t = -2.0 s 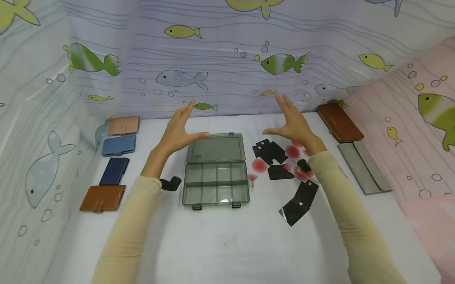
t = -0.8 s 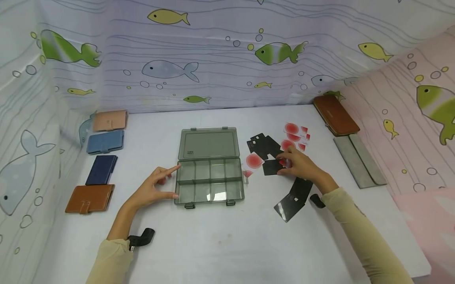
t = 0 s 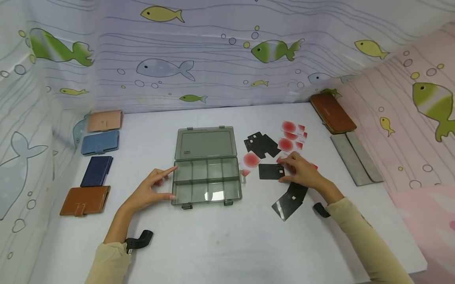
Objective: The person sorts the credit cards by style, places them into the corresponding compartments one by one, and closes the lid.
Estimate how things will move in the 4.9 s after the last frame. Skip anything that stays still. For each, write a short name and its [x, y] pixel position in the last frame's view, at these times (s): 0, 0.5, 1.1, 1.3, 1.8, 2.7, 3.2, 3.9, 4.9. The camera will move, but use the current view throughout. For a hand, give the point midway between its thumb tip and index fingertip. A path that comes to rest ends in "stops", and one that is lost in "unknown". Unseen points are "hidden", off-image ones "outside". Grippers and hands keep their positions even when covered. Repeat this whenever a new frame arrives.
black credit card: [272, 171] [272, 173] [272, 172] [271, 171] [242, 158] [194, 170] stops
right hand: [276, 174] [276, 173] [275, 170] [275, 168] [245, 155] [192, 166] [189, 167] [193, 165] [282, 192]

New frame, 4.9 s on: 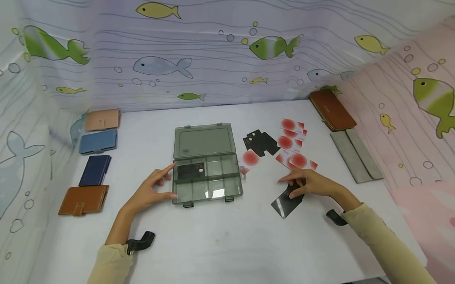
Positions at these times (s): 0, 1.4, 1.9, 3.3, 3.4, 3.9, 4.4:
black credit card: [286, 204] [283, 194] [275, 186] [250, 163] [244, 162] [224, 165] [223, 166]
right hand: [281, 191] [282, 193] [275, 186] [254, 158] [248, 157] [225, 158] [222, 156]

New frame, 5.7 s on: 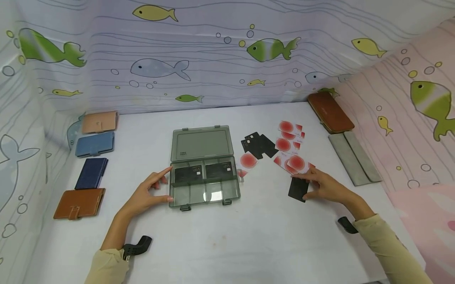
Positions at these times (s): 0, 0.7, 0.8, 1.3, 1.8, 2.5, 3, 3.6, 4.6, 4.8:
black credit card: [299, 189] [294, 183] [293, 181] [293, 180] [296, 182] [304, 182] [300, 176] [274, 170] [226, 165] [222, 166]
right hand: [294, 188] [290, 185] [288, 183] [292, 181] [292, 182] [303, 182] [300, 173] [272, 166] [221, 163] [217, 163]

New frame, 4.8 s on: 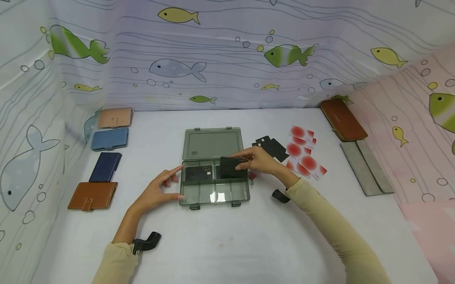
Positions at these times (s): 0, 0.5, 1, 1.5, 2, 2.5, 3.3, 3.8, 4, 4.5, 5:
black credit card: [257, 146] [257, 146] [257, 146] [257, 146] [257, 146] [266, 153] [279, 159] [273, 150] [257, 153] [218, 164] [198, 171]
right hand: [229, 165] [227, 166] [238, 162] [268, 147] [261, 143] [259, 150] [276, 152] [274, 145] [258, 147] [220, 157] [199, 166]

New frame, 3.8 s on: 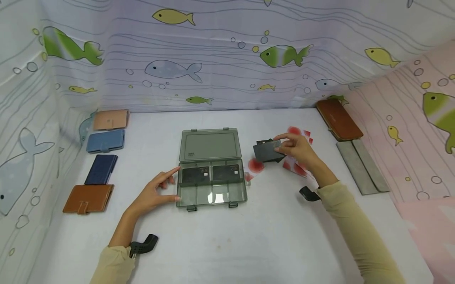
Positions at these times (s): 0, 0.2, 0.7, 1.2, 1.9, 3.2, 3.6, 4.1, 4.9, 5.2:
black credit card: [269, 151] [252, 154] [214, 166] [193, 172] stops
black credit card: [262, 142] [262, 142] [262, 142] [262, 142] [262, 142] [263, 150] [260, 148] [262, 149] [244, 160] [234, 165]
right hand: [270, 145] [255, 148] [216, 158] [196, 167] [203, 165] [264, 157] [263, 152] [268, 146] [250, 154] [239, 159]

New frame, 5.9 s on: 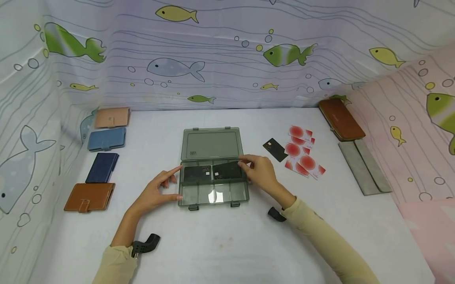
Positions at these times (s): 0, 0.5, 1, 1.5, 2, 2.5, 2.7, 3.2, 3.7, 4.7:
black credit card: [275, 150] [275, 149] [276, 150] [271, 154] [271, 154] [268, 150] [258, 150] [218, 165] [203, 170] [197, 174]
right hand: [235, 162] [269, 149] [274, 151] [272, 158] [275, 156] [276, 146] [265, 147] [224, 158] [205, 164] [252, 157]

